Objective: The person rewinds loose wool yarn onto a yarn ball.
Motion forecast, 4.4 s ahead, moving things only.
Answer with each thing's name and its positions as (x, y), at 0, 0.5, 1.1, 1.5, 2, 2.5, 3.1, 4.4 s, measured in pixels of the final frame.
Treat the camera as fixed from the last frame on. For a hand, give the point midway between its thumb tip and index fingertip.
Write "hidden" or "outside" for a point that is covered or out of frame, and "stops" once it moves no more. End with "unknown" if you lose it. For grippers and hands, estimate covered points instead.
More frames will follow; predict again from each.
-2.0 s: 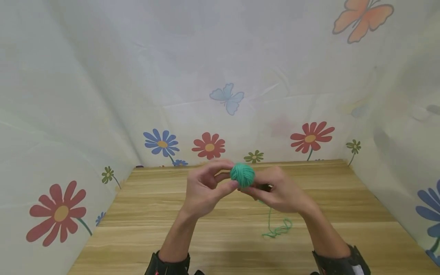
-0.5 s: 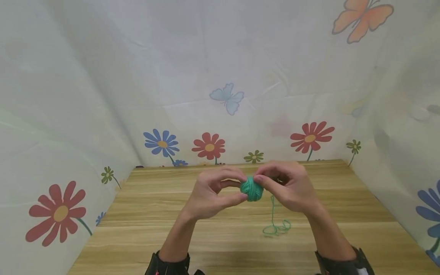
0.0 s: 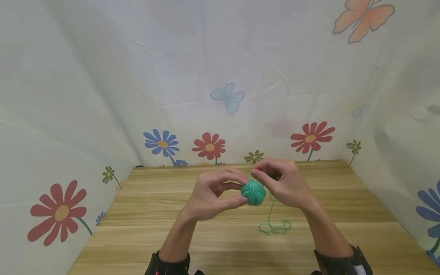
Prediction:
green yarn ball: (254, 192) (243, 176) (242, 171) (246, 178) (250, 188) (251, 192) (239, 172) (252, 194)
left hand: (248, 190) (240, 176) (239, 172) (243, 179) (247, 188) (246, 189) (236, 171) (248, 192)
right hand: (254, 175) (248, 188) (253, 194) (258, 184) (259, 179) (255, 174) (244, 189) (257, 181)

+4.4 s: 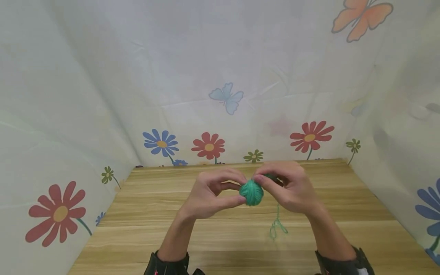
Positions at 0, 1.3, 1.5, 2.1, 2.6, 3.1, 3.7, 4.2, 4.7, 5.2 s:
green yarn ball: (252, 192) (240, 170) (239, 168) (247, 180) (249, 187) (248, 185) (242, 172) (249, 183) (253, 194) (251, 193)
left hand: (247, 191) (237, 170) (236, 169) (244, 180) (245, 186) (244, 183) (239, 173) (245, 183) (248, 192) (245, 189)
right hand: (256, 179) (244, 193) (246, 196) (259, 182) (255, 174) (250, 175) (252, 193) (263, 182) (259, 177) (250, 178)

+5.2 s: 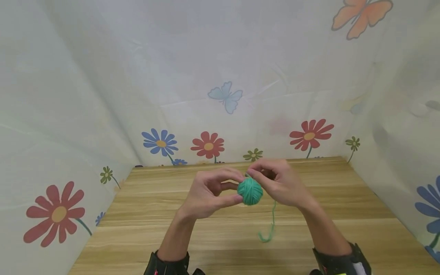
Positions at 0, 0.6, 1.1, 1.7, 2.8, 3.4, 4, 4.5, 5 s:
green yarn ball: (250, 191) (241, 171) (244, 175) (247, 183) (239, 171) (243, 173) (250, 188) (249, 189) (241, 173)
left hand: (245, 188) (238, 172) (243, 175) (249, 183) (238, 172) (244, 175) (248, 188) (246, 188) (239, 174)
right hand: (250, 176) (249, 192) (252, 185) (255, 180) (246, 189) (253, 188) (254, 176) (253, 172) (249, 187)

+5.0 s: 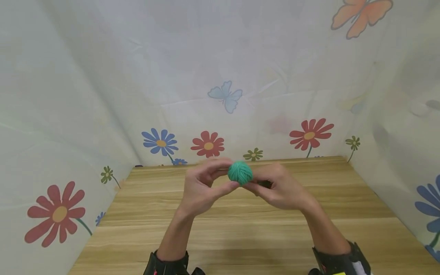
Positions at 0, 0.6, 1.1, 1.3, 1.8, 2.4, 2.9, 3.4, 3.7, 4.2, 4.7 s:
green yarn ball: (240, 173) (240, 172) (247, 185) (248, 191) (248, 194) (241, 178) (240, 170) (242, 174) (244, 180) (247, 188) (244, 179)
left hand: (238, 174) (240, 174) (246, 186) (246, 190) (246, 192) (240, 177) (239, 172) (243, 175) (244, 180) (246, 186) (245, 179)
right hand: (248, 187) (252, 191) (255, 182) (254, 180) (251, 176) (246, 190) (252, 194) (251, 183) (253, 178) (254, 177) (256, 168)

